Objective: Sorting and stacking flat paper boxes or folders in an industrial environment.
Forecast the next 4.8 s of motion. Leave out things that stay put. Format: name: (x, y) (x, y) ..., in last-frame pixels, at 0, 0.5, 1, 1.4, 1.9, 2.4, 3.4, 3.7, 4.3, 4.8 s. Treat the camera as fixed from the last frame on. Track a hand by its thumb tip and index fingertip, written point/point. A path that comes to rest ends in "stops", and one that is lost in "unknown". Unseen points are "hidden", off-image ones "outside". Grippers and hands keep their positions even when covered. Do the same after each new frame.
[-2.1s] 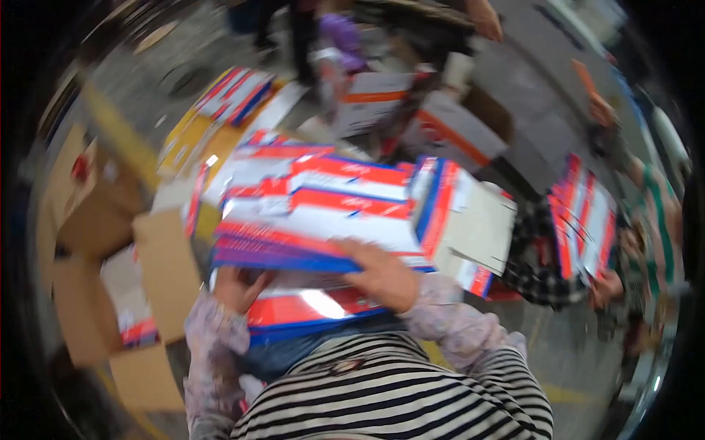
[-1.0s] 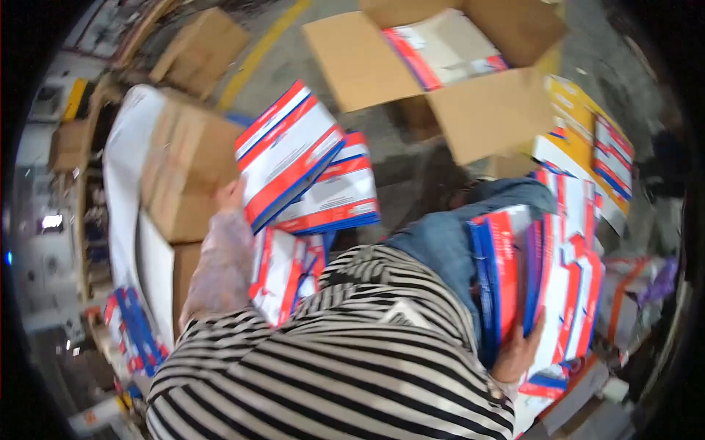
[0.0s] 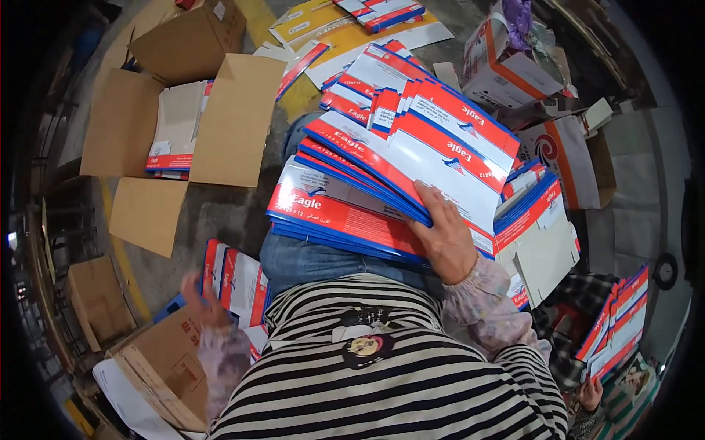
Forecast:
thick stack of flat red, white and blue Eagle cartons: (435, 165) (442, 156) (436, 151) (435, 159) (432, 159) (429, 133) (401, 129) (407, 128) (396, 137) (411, 128)
stack of flat red, white and blue Eagle cartons: (347, 220) (369, 217) (365, 212) (359, 217) (353, 225) (310, 224) stops
thin bundle of flat Eagle cartons: hidden hidden hidden hidden (361, 196) (333, 176) (254, 306) (254, 284) (246, 286) (193, 355)
left hand: (217, 261)/(205, 249) (329, 242)/(348, 159) (328, 235)/(347, 155) (328, 235)/(341, 162) (332, 216)/(354, 158) (251, 226)/(282, 173) (248, 333)/(236, 339) (260, 312)/(247, 323) (267, 312)/(257, 315) (229, 378)/(208, 371)
right hand: (415, 231)/(408, 216) (426, 219)/(417, 201) (425, 220)/(417, 204) (401, 249)/(412, 219) (416, 253)/(412, 213) (433, 223)/(434, 181) (401, 211)/(401, 170) (404, 214)/(407, 171) (401, 222)/(404, 184) (409, 210)/(408, 172)

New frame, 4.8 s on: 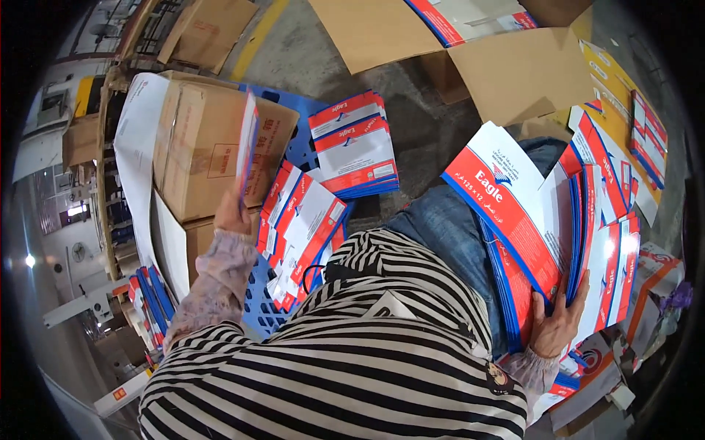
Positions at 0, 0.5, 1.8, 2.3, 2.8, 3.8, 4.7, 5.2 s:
thick stack of flat red, white and blue Eagle cartons: (604, 262) (594, 263) (592, 270) (594, 272) (614, 274) (613, 258) (601, 244) (604, 270)
stack of flat red, white and blue Eagle cartons: (523, 225) (523, 225) (518, 253) (513, 257) (510, 280) (510, 246) (510, 246) (515, 258)
thin bundle of flat Eagle cartons: (248, 154) (320, 182) stops
thin bundle of flat Eagle cartons: hidden hidden hidden (537, 253) (541, 266) outside (291, 217) (344, 210)
left hand: (251, 201)/(242, 178) (443, 186)/(461, 124) (484, 239)/(559, 202) (489, 241)/(555, 219) (472, 236)/(541, 236) (229, 45)/(232, 29) (295, 224)/(281, 205) (485, 243)/(556, 204)
right hand: (538, 292)/(568, 274) (527, 290)/(553, 283) (510, 306)/(544, 289) (524, 299)/(551, 286) (560, 302)/(582, 291) (558, 297)/(578, 281) (554, 296)/(568, 276) (546, 289)/(566, 276)

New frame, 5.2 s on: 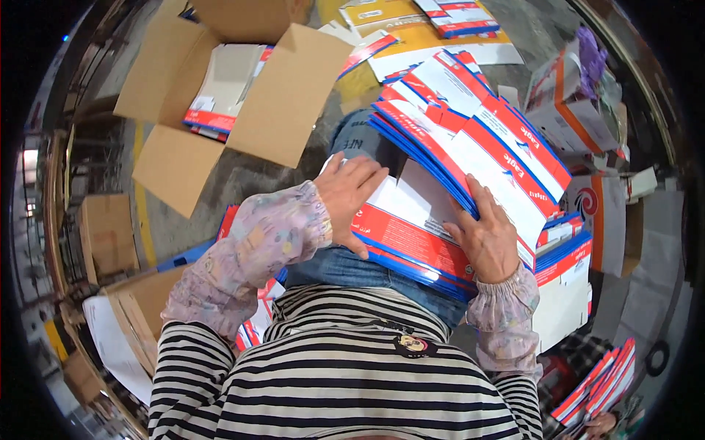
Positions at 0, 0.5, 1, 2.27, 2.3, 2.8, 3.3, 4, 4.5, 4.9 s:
thick stack of flat red, white and blue Eagle cartons: (485, 159) (487, 165) (480, 177) (484, 166) (484, 166) (452, 158) (432, 150) (433, 170) (495, 147) (540, 204)
stack of flat red, white and blue Eagle cartons: (408, 231) (396, 233) (389, 227) (389, 239) (390, 239) (451, 229) stops
left hand: (360, 251)/(382, 170) (349, 249)/(387, 171) (364, 236)/(395, 163) (376, 214)/(387, 162) (377, 212)/(388, 164) (362, 121)/(367, 105) (434, 189)/(424, 171) (407, 199)/(398, 158) (465, 194)/(455, 115) (474, 266)/(479, 180)
right hand: (450, 227)/(456, 201) (446, 232)/(454, 208) (428, 266)/(441, 226) (463, 233)/(454, 196) (462, 233)/(453, 196) (444, 243)/(449, 214) (461, 237)/(448, 203) (454, 219)/(478, 123) (522, 194)/(546, 154) (537, 251)/(569, 210)

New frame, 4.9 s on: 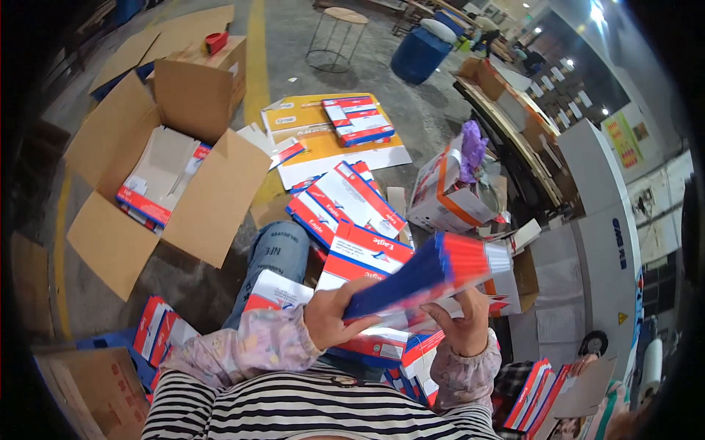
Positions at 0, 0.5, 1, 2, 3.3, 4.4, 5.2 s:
thick stack of flat red, white and blue Eagle cartons: (419, 280) (430, 270) (421, 265) (418, 282) (393, 269) (413, 259) (344, 296)
banded bundle of flat Eagle cartons: hidden hidden hidden hidden (177, 341) (160, 348) (163, 362)
left hand: (381, 329)/(375, 273) (374, 299)/(365, 271) (376, 301)/(360, 264) (367, 298)/(364, 272) (203, 361)/(189, 349) (175, 365)/(177, 362) (153, 385)/(151, 388)
right hand: (423, 310)/(440, 279) (435, 302)/(523, 272) (430, 282)/(466, 262) (416, 306)/(467, 270) (485, 220)/(476, 210) (490, 180)/(482, 174) (338, 231)/(334, 225)

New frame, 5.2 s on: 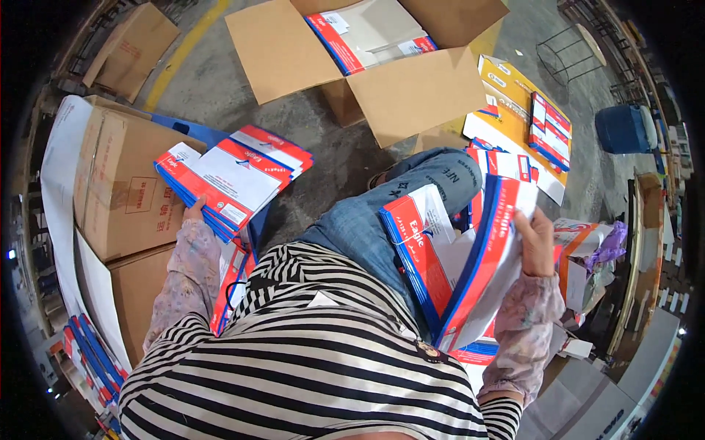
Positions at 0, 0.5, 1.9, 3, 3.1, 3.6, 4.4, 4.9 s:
thick stack of flat red, white and blue Eagle cartons: (490, 269) (465, 252) (444, 248) stops
banded bundle of flat Eagle cartons: (233, 181) (180, 133) (555, 208) (590, 267) (589, 267) (582, 290) (558, 297) (545, 274)
left hand: (205, 194)/(201, 195) (171, 162)/(161, 163) (489, 197)/(509, 173) (572, 273)/(603, 262) (571, 274)/(600, 263) (556, 278)/(588, 284) (531, 267)/(553, 278) (531, 252)/(552, 259)
right hand: (516, 213)/(512, 203) (478, 207)/(477, 204) (570, 243)/(595, 240) (576, 280)/(593, 286) (575, 276)/(588, 285) (587, 310)/(594, 324) (578, 328)/(581, 320) (588, 271)/(588, 260)

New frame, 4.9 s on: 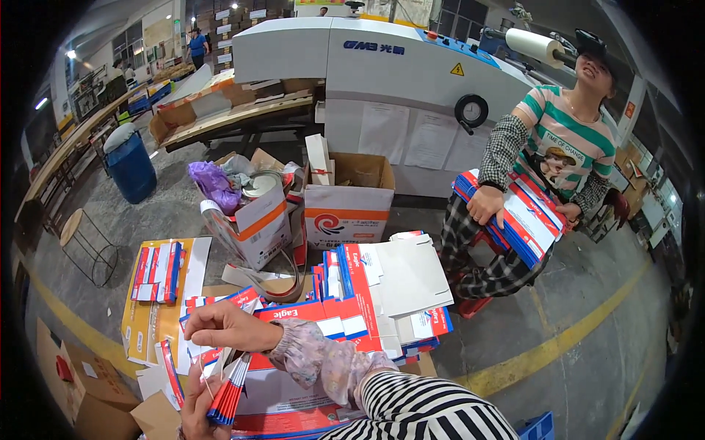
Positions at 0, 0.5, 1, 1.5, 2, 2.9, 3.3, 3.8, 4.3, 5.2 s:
banded bundle of flat Eagle cartons: (229, 387) (165, 366) (133, 386) (143, 379) (159, 372) (169, 375) (169, 375) (163, 372) (172, 373) (141, 399)
left hand: (225, 403)/(215, 383) (162, 386)/(137, 372) (128, 396)/(109, 382) (164, 397)/(138, 381) (182, 396)/(149, 364) (195, 393)/(162, 366) (192, 394)/(157, 365) (185, 393)/(160, 362) (176, 377)/(159, 360) (139, 438)/(129, 432)
right hand: (195, 340)/(189, 339) (199, 312)/(188, 307) (198, 369)/(178, 347) (178, 402)/(139, 365) (181, 387)/(148, 365) (195, 376)/(157, 365) (189, 381)/(157, 369) (185, 369)/(162, 355) (186, 376)/(178, 355) (424, 291)/(389, 276)

